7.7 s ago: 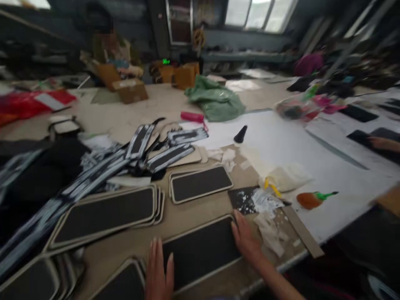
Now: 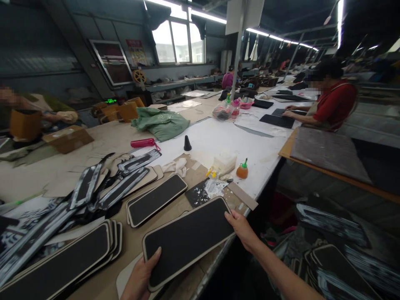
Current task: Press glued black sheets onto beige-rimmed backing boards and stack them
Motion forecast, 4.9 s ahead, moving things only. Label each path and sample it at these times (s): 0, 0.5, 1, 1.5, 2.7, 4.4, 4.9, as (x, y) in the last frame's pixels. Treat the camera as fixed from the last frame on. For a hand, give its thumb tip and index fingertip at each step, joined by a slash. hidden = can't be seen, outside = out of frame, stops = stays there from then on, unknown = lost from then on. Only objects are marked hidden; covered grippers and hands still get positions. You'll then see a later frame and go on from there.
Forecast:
beige-rimmed board with black face: (189, 240) (175, 251) (172, 259) (176, 249) (166, 228) (161, 197) (161, 197)
left hand: (164, 249)/(163, 243) (146, 267)/(147, 262) (142, 273)/(142, 268) (135, 278)/(139, 271) (130, 244)/(133, 244) unknown
right hand: (224, 212)/(219, 211) (206, 217)/(205, 221) (200, 222)/(204, 229) (198, 223)/(199, 229) (187, 207)/(190, 210) (148, 167)/(149, 169) (141, 166)/(142, 166)

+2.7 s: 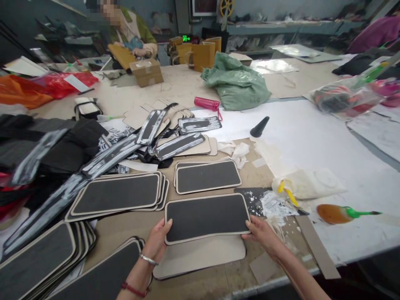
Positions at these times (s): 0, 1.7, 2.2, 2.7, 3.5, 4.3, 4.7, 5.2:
beige-rimmed board with black face: (207, 217) (208, 178) stops
black sheet with glued back: (180, 146) (180, 145) (178, 144) (179, 148) (184, 192) (170, 232) (180, 268) (192, 261)
black sheet with glued back: (199, 124) (199, 124) (200, 126) (202, 135) (198, 165) stops
right hand: (244, 222)/(241, 221) (206, 137)/(205, 139) (202, 134)/(202, 134) (206, 143)/(210, 147) (198, 202)/(195, 201) (213, 216)/(209, 212) (237, 240)/(232, 233) (243, 250)/(244, 255)

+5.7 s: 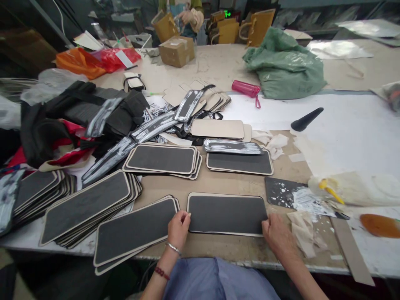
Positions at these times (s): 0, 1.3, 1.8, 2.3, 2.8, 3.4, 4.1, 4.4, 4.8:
black sheet with glued back: (226, 214) (232, 221) (230, 220) (229, 220) (228, 215) (236, 187) stops
left hand: (189, 214)/(189, 221) (188, 212)/(188, 219) (188, 213)/(188, 220) (188, 213)/(188, 220) (188, 213)/(189, 219) (219, 216)/(216, 198) (213, 154)/(212, 149) (214, 207)/(215, 191) (215, 209)/(213, 193)
right hand: (269, 220)/(268, 224) (267, 221)/(266, 221) (266, 221)/(267, 222) (268, 221)/(269, 223) (236, 213)/(236, 195) (231, 213)/(229, 197) unknown

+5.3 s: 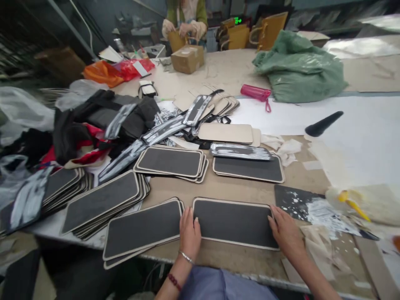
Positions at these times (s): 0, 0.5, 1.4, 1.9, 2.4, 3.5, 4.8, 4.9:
black sheet with glued back: (234, 223) (228, 230) (250, 244) (219, 246) (225, 235) (240, 220) (235, 213) (234, 213)
beige backing board: (234, 223) (232, 224) (229, 229) (208, 227) (217, 222) (232, 219) (230, 222) (229, 222)
left hand: (193, 220)/(192, 209) (197, 216)/(198, 224) (199, 219)/(197, 215) (175, 221)/(175, 217) (188, 218)/(188, 213) (201, 209)/(200, 211) (195, 200)/(197, 207) (195, 201)/(197, 207)
right hand: (269, 216)/(267, 206) (269, 216)/(267, 205) (230, 245)/(227, 231) (254, 236)/(251, 218) unknown

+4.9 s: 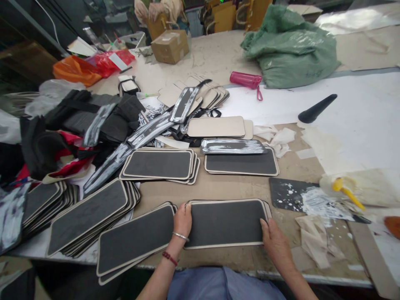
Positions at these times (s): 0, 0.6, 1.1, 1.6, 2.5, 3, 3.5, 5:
black sheet with glued back: (226, 223) (224, 224) (228, 222) (230, 223) (246, 203) (257, 203) (265, 199) (254, 214)
beige backing board: (226, 223) (224, 224) (228, 222) (230, 223) (246, 203) (257, 203) (265, 199) (254, 214)
left hand: (189, 203)/(192, 210) (188, 204)/(192, 210) (195, 211)/(198, 210) (198, 213)/(197, 214) (237, 188)/(234, 184) (253, 180)/(245, 176) (259, 180)/(255, 178) (247, 195)/(241, 189)
right hand: (262, 222)/(264, 229) (263, 221)/(261, 227) (269, 218)/(264, 219) (268, 219)/(269, 219) (254, 185)/(246, 187) (267, 184)/(264, 192) unknown

